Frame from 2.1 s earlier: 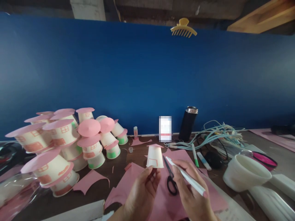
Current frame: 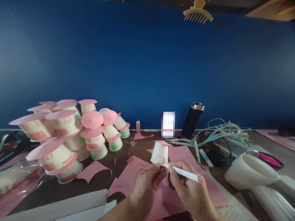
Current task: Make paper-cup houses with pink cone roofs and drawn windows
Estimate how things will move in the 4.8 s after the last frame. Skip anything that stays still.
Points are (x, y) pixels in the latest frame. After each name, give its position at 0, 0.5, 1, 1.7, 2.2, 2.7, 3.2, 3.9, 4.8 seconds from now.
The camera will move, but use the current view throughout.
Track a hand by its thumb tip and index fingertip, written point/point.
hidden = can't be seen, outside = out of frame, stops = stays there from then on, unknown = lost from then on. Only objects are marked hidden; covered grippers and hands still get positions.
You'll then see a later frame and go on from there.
left hand: (161, 164)/(162, 165) (161, 165)/(164, 165) (161, 164)/(164, 165) (161, 164)/(164, 165) (162, 164)/(165, 166) (165, 165)/(170, 170) (165, 166)/(170, 169) (167, 167)/(171, 172) (169, 167)/(174, 176)

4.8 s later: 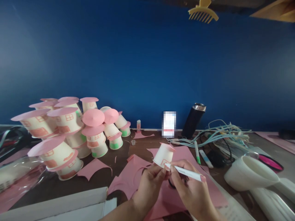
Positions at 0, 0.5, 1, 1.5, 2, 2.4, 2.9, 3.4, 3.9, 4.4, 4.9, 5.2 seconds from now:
left hand: (170, 167)/(174, 175) (168, 168)/(170, 180) (168, 169)/(172, 180) (169, 169)/(170, 182) (169, 168)/(171, 180) (169, 168)/(171, 181) (168, 168)/(170, 179) (168, 168)/(171, 181) (167, 166)/(170, 173) (166, 165)/(169, 173) (171, 168)/(172, 180) (166, 165)/(167, 173)

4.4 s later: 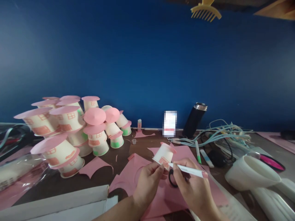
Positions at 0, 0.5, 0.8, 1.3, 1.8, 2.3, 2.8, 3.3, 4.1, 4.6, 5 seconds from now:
left hand: (167, 164)/(170, 172) (171, 167)/(173, 178) (167, 163)/(168, 172) (170, 167)/(175, 177) (169, 168)/(171, 178) (168, 169)/(170, 179) (168, 170)/(170, 179) (170, 170)/(173, 179) (166, 164)/(170, 170) stops

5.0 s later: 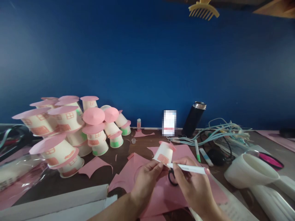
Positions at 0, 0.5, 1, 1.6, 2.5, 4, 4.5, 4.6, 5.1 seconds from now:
white paper-cup house with pink roof: (165, 153) (166, 155) (165, 155) (166, 155) (166, 151) (159, 155) (157, 153) (157, 153) (163, 155)
white marker with pink end: (188, 168) (188, 167) (188, 169) (189, 168) (187, 161) (178, 166) (191, 169) (190, 169) (193, 167)
left hand: (164, 162)/(168, 168) (167, 165)/(172, 170) (167, 165)/(170, 171) (167, 164)/(172, 168) (166, 164)/(170, 163) (149, 151)/(160, 152) (156, 157)/(154, 159) (159, 160)/(156, 160) (172, 172)/(172, 153)
right hand: (173, 165)/(173, 168) (173, 164)/(171, 166) (172, 165)/(172, 168) (173, 164)/(173, 166) (180, 153)/(175, 149) (171, 156)/(168, 153) (182, 162)/(177, 152) (180, 163)/(175, 154) (179, 160)/(177, 158)

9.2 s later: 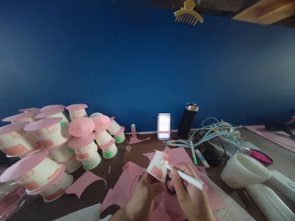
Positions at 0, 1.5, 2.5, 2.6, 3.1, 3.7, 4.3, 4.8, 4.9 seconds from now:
left hand: (174, 182)/(171, 161) (173, 185)/(171, 159) (167, 184)/(162, 162) (166, 184)/(162, 163) (164, 182)/(161, 165) (164, 183)/(161, 171) stops

